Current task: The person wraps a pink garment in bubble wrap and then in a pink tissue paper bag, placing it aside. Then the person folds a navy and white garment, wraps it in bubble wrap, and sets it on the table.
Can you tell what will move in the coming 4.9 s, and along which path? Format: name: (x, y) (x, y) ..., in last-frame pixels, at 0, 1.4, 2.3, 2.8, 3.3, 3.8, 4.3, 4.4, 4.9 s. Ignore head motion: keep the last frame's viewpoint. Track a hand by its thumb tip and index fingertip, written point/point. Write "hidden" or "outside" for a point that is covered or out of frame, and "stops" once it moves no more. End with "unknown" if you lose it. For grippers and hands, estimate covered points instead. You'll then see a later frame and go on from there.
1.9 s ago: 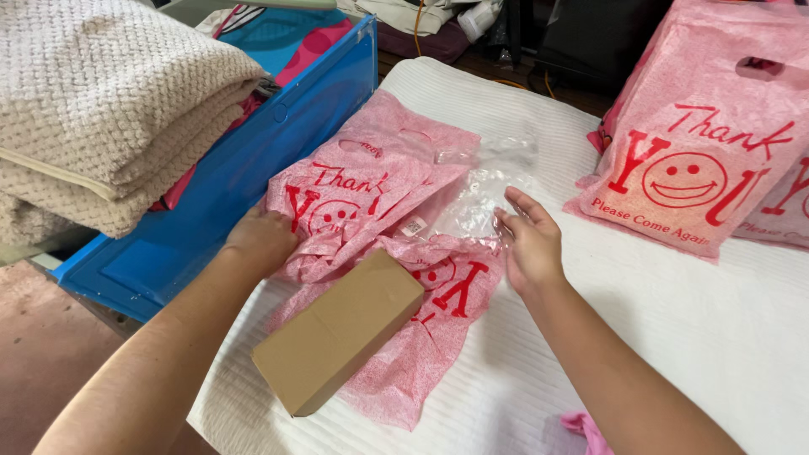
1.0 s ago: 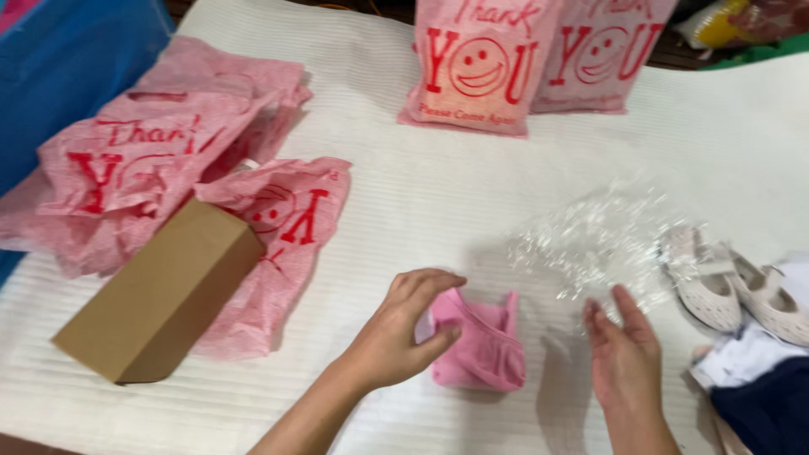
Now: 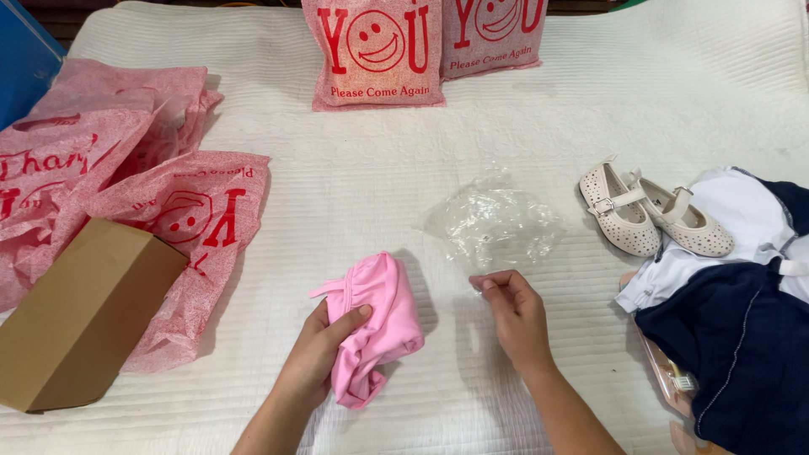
pink garment: (374, 324) (394, 282) (400, 269) (399, 256) (412, 239) (397, 248) (398, 310) (392, 319) (397, 243)
clear plastic bag: (490, 225) (408, 260) (393, 289) (385, 294) (387, 273) (345, 276) (381, 279) (376, 277) (402, 191)
left hand: (367, 306)/(370, 299) (388, 296)/(378, 280) (419, 321)/(408, 307) (368, 340)/(361, 318) (303, 321)/(281, 295) (407, 257)/(384, 222) (375, 269)/(373, 245) (333, 272)/(317, 250) (342, 187)/(347, 184)
right hand: (489, 281)/(479, 281) (408, 356)/(409, 348) (427, 365)/(436, 322) (441, 330)/(430, 314) (372, 318)/(379, 268) (404, 256)/(389, 223) (415, 298)/(438, 286) (426, 296)/(447, 289) (470, 183)/(468, 181)

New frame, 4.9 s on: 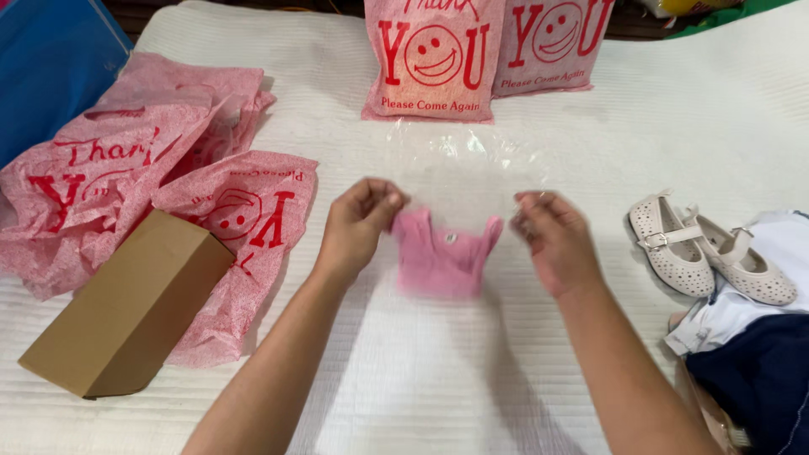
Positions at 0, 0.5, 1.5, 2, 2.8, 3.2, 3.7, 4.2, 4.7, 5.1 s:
pink garment: (442, 257) (464, 263) (471, 281) (471, 281) (476, 278) (477, 310) (476, 311) (476, 308) (481, 295) (491, 288)
clear plastic bag: (455, 205) (460, 294) (465, 305) (465, 303) (469, 297) (475, 316) (476, 313) (475, 312) (479, 304) (492, 296)
left hand: (398, 197)/(403, 194) (406, 323)/(413, 323) (407, 337)/(403, 340) (404, 336)/(401, 328) (409, 360)/(434, 326) (424, 373)/(435, 358) (418, 311)/(416, 335) (425, 291)/(419, 295) (478, 364)/(504, 320) (485, 308)/(514, 285)
right hand: (527, 203)/(524, 201) (516, 361)/(509, 353) (514, 367)/(513, 366) (516, 375)/(509, 344) (509, 364)/(500, 349) (520, 386)/(515, 381) (527, 335)/(514, 352) (522, 315)/(509, 336) (519, 312)/(507, 331) (553, 288)/(534, 296)

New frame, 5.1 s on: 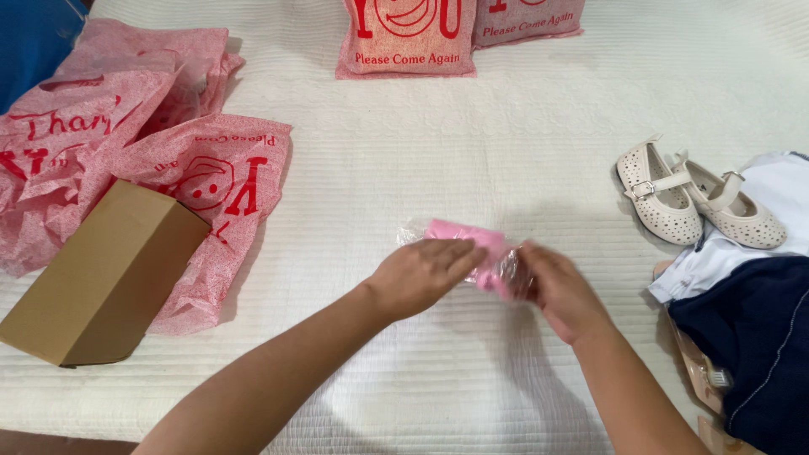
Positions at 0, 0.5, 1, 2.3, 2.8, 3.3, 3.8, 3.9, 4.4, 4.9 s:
pink garment: (470, 248) (450, 275) (459, 280) (418, 272) (397, 298) (131, 234) (30, 157) (27, 137) (291, 294) (374, 256)
clear plastic bag: (470, 255) (451, 275) (457, 280) (417, 271) (395, 301) (131, 237) (32, 162) (25, 140) (289, 295) (374, 259)
pink Thank You bag: (69, 158) (69, 158) (69, 158) (69, 158) (69, 158) (69, 158) (0, 143) outside (356, 167) (443, 235)
left hand: (462, 268)/(490, 243) (438, 240)/(446, 248) (470, 245)/(439, 231) (432, 259)/(404, 222) (407, 289)/(402, 263) (94, 232)/(106, 214) (7, 146)/(13, 157) (12, 124)/outside (278, 311)/(292, 265) (366, 235)/(367, 230)
right hand: (532, 244)/(514, 254) (443, 301)/(512, 255) (436, 305)/(511, 271) (400, 315)/(425, 222) (413, 313)/(428, 216) (242, 237)/(232, 181) (232, 224)/(233, 178) (234, 208)/(235, 175) (448, 152)/(432, 141) (504, 305)/(506, 279)

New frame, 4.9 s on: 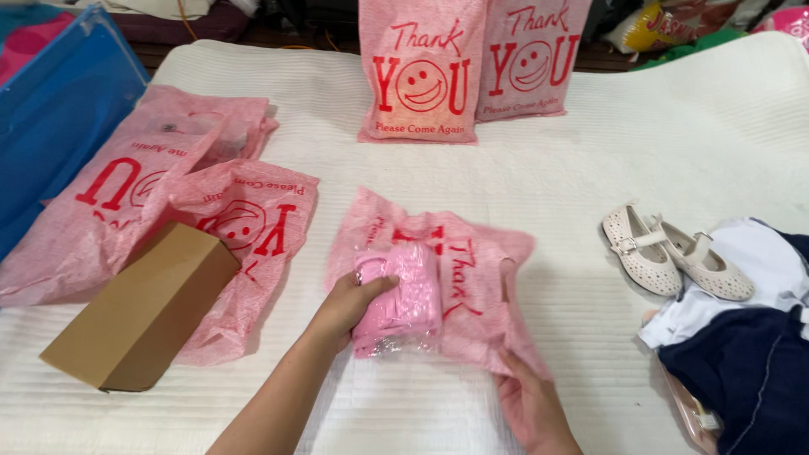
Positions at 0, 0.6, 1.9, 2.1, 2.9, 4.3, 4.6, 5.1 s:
pink garment: (398, 300) (400, 292) (431, 304) stops
clear plastic bag: (398, 302) (396, 294) (425, 306) stops
left hand: (393, 280)/(390, 276) (468, 303)/(461, 272) (531, 375)/(513, 342) (519, 371)/(505, 344) (529, 332)/(503, 293) (504, 333)/(485, 345) (513, 324)/(498, 305) (508, 320)/(506, 317)
right hand: (516, 351)/(516, 326) (530, 334)/(523, 328) (522, 347)/(504, 347) (521, 355)/(510, 349) (547, 329)/(502, 303) (513, 316)/(512, 310) (514, 306)/(509, 312) (529, 293)/(518, 306)

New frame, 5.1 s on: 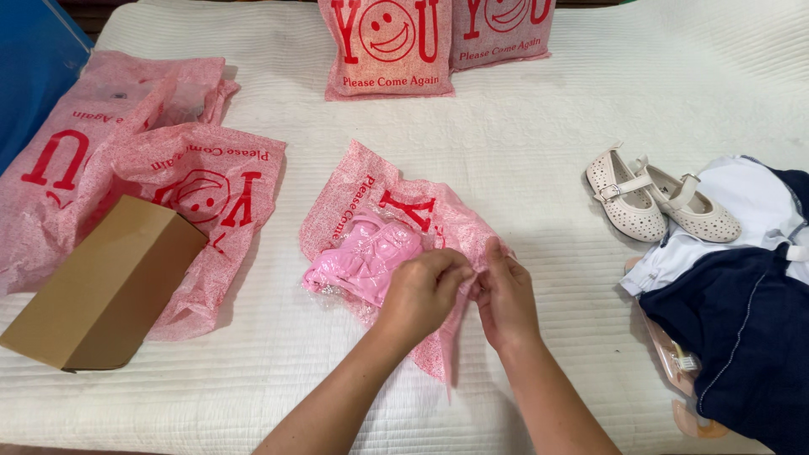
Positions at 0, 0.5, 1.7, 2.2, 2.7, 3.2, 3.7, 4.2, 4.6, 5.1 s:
pink garment: (369, 257) (369, 257) (369, 257) (369, 257) (369, 257) (374, 269) (363, 219) (375, 303) (360, 299) (365, 296)
clear plastic bag: (365, 259) (365, 259) (365, 259) (365, 259) (365, 259) (373, 270) (364, 222) (376, 310) (359, 307) (370, 304)
pink Thank You bag: (412, 233) (407, 227) (409, 227) (410, 227) (418, 256) (417, 295) (476, 228) (444, 225) (452, 230) (425, 228)
left hand: (466, 271)/(466, 268) (455, 260)/(453, 261) (458, 261)/(456, 261) (465, 270)/(465, 266) (408, 223)/(418, 230) (370, 270)/(353, 220) (373, 229)/(355, 213) (378, 297)/(365, 275) (361, 297)/(329, 263) (360, 264)/(364, 254)
right hand: (493, 244)/(483, 257) (474, 274)/(464, 273) (470, 274)/(464, 275) (476, 275)/(466, 278) (528, 326)/(529, 329) (490, 317)/(471, 313) (515, 269)/(493, 237) (444, 300)/(445, 242) (453, 302)/(432, 271) (438, 323)/(424, 285)

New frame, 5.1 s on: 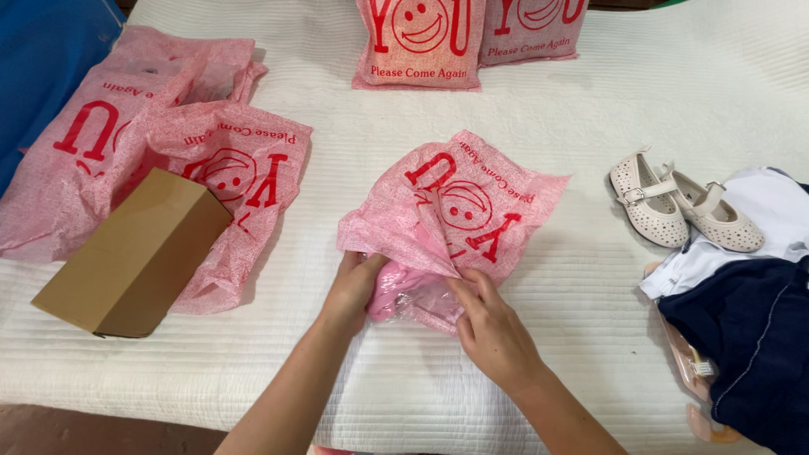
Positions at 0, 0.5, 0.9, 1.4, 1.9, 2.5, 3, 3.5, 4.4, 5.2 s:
pink Thank You bag: (455, 221) (476, 230) (496, 228) (495, 190) (546, 150) (534, 162) (420, 264) (404, 267) (427, 274) (473, 238)
left hand: (387, 253)/(390, 243) (437, 257)/(440, 256) (442, 282)/(435, 275) (402, 220)/(409, 208) (464, 32)/(479, 26) outside (338, 114)/(340, 74) (467, 282)/(448, 233) (469, 211)/(472, 197) (428, 176)/(430, 181)
right hand: (464, 316)/(451, 278) (448, 340)/(431, 303) (502, 324)/(486, 291) (537, 268)/(531, 253) (711, 103)/(704, 77) (726, 81)/(752, 78) (479, 247)/(484, 200) (474, 272)/(467, 233) (513, 223)/(505, 223) (586, 206)/(563, 203)

